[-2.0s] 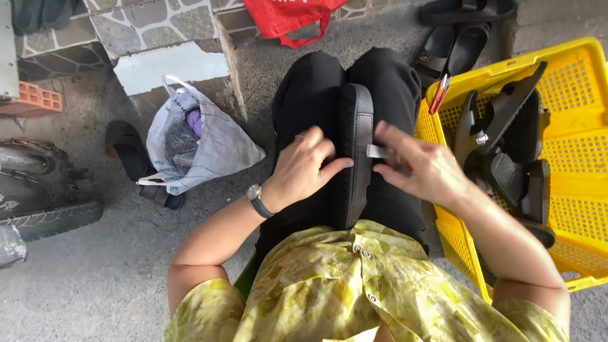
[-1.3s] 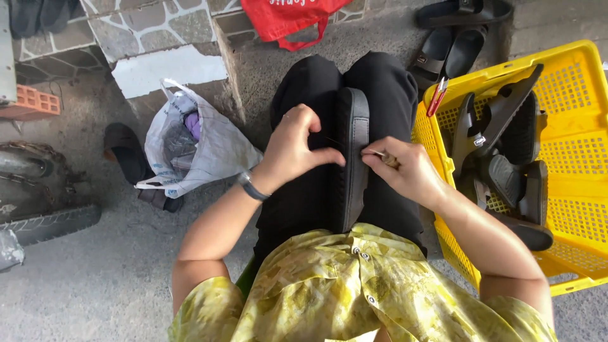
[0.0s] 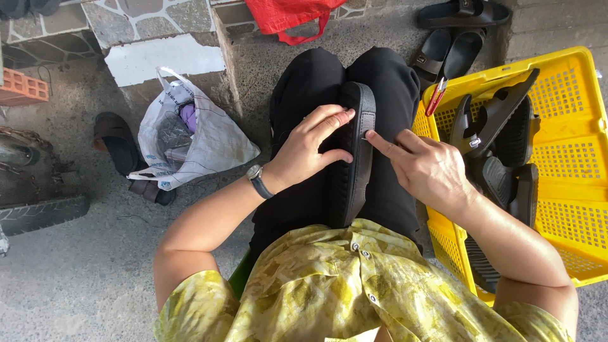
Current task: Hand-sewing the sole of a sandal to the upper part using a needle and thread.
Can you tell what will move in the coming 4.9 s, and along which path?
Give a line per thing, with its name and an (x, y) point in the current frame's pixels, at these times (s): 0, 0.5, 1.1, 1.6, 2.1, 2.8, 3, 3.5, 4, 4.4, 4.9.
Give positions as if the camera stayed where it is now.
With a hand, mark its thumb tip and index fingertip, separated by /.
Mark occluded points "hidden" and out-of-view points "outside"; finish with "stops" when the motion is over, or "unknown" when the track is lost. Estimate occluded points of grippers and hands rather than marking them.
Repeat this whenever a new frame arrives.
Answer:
sewing awl needle: (366, 135) (363, 135) (372, 141) (366, 139) (381, 163) (382, 152) (398, 161) (389, 150) (368, 130) (365, 132) (358, 135)
thin black thread: hidden hidden hidden (351, 143) (373, 148) (348, 130) (340, 124) (337, 131) hidden hidden hidden
left hand: (355, 159)/(353, 115) (355, 160)/(351, 113) (355, 157)/(342, 130) (351, 152)/(342, 128) (363, 146)/(368, 141) (353, 150)/(335, 137) (323, 101)/(345, 120) (342, 141)/(322, 126) (352, 145)/(350, 102) (353, 147)/(348, 110) (356, 153)/(350, 121)
right hand: (396, 151)/(372, 135) (384, 151)/(366, 131) (374, 152)/(372, 134) (370, 151)/(366, 134) (399, 168)/(386, 154) (382, 166)/(386, 127) (386, 160)/(381, 152) (373, 149)/(372, 134) (391, 142)/(369, 125) (392, 144)/(368, 127) (370, 143)/(362, 132)

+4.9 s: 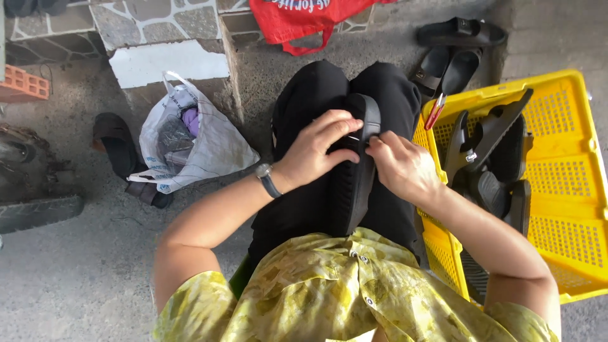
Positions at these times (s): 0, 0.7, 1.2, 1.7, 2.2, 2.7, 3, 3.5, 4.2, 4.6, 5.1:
sewing awl needle: (365, 142) (373, 139) (386, 146) (386, 144) (414, 139) (410, 152) (398, 149) (371, 133) (369, 133) (368, 133) (388, 143)
thin black thread: hidden hidden hidden (386, 158) (399, 110) (346, 128) hidden hidden hidden hidden hidden
left hand: (362, 158)/(358, 127) (360, 149)/(352, 134) (374, 151)/(371, 149) (372, 156)/(365, 157) (362, 154)/(350, 128) (340, 123)/(350, 121) (352, 146)/(327, 130) (355, 149)/(353, 113) (357, 149)/(339, 136) (350, 139)/(343, 120) (366, 143)/(374, 137)
right hand: (376, 149)/(368, 138) (397, 153)/(377, 134) (398, 157)/(391, 148) (404, 152)/(399, 152) (418, 155)/(431, 107) (389, 156)/(386, 147) (376, 151)/(378, 140) (396, 143)/(374, 128) (373, 143)/(372, 130) (374, 145)/(371, 129) (412, 153)/(385, 142)

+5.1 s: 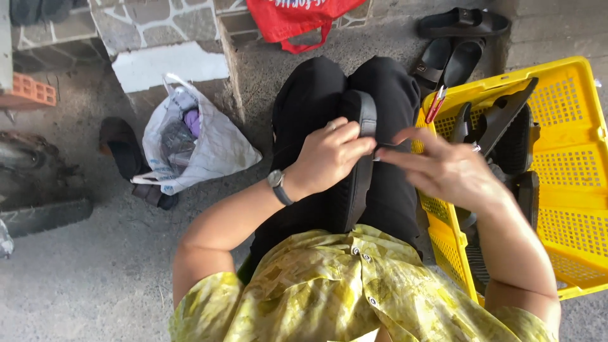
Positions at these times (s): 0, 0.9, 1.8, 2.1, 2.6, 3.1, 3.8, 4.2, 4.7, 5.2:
sewing awl needle: (389, 146) (377, 143) (388, 164) (404, 149) (374, 135) (370, 133) (374, 131) (373, 133) (383, 152) (395, 139)
thin black thread: hidden hidden (346, 125) (347, 132) (338, 130) hidden hidden hidden hidden (391, 125)
left hand: (368, 147)/(376, 141) (367, 155)/(360, 157) (318, 105)/(348, 114) (357, 148)/(338, 128) (321, 117)/(318, 83) (361, 147)/(360, 117) (353, 153)/(350, 150) (353, 144)/(348, 127) (371, 149)/(369, 150) (371, 163)/(359, 125)
right hand: (414, 157)/(387, 146) (390, 154)/(384, 147) (390, 155)/(380, 153) (381, 150)/(378, 142) (397, 142)/(374, 128) (399, 142)/(375, 129) (382, 141)/(377, 126) (389, 145)/(375, 130) (397, 162)/(385, 151) (392, 151)/(398, 108)

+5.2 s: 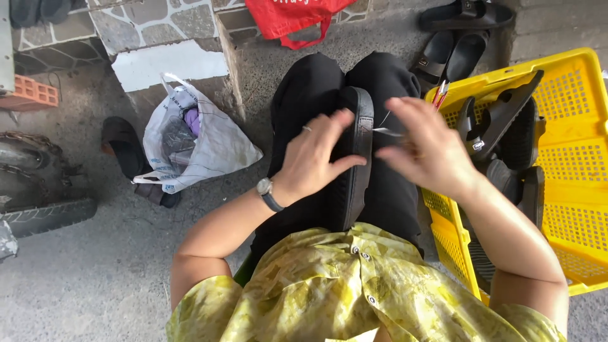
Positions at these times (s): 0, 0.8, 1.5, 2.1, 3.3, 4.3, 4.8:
sewing awl needle: (389, 133) (395, 132) (365, 126) (363, 129) (361, 127) (379, 130) (389, 131)
thin black thread: (385, 119) (333, 124) hidden hidden hidden (378, 99) (341, 116)
left hand: (365, 159)/(352, 120) (349, 143)/(317, 120) (352, 144)/(348, 101) (355, 148)/(352, 110) (350, 133)/(343, 121) (359, 152)/(348, 124) (298, 88)/(330, 95)
right hand: (387, 146)/(391, 102) (374, 134)/(371, 128) (390, 135)/(370, 120) (393, 139)/(371, 124) (389, 140)/(372, 126) (413, 134)/(407, 101) (384, 140)/(378, 136)

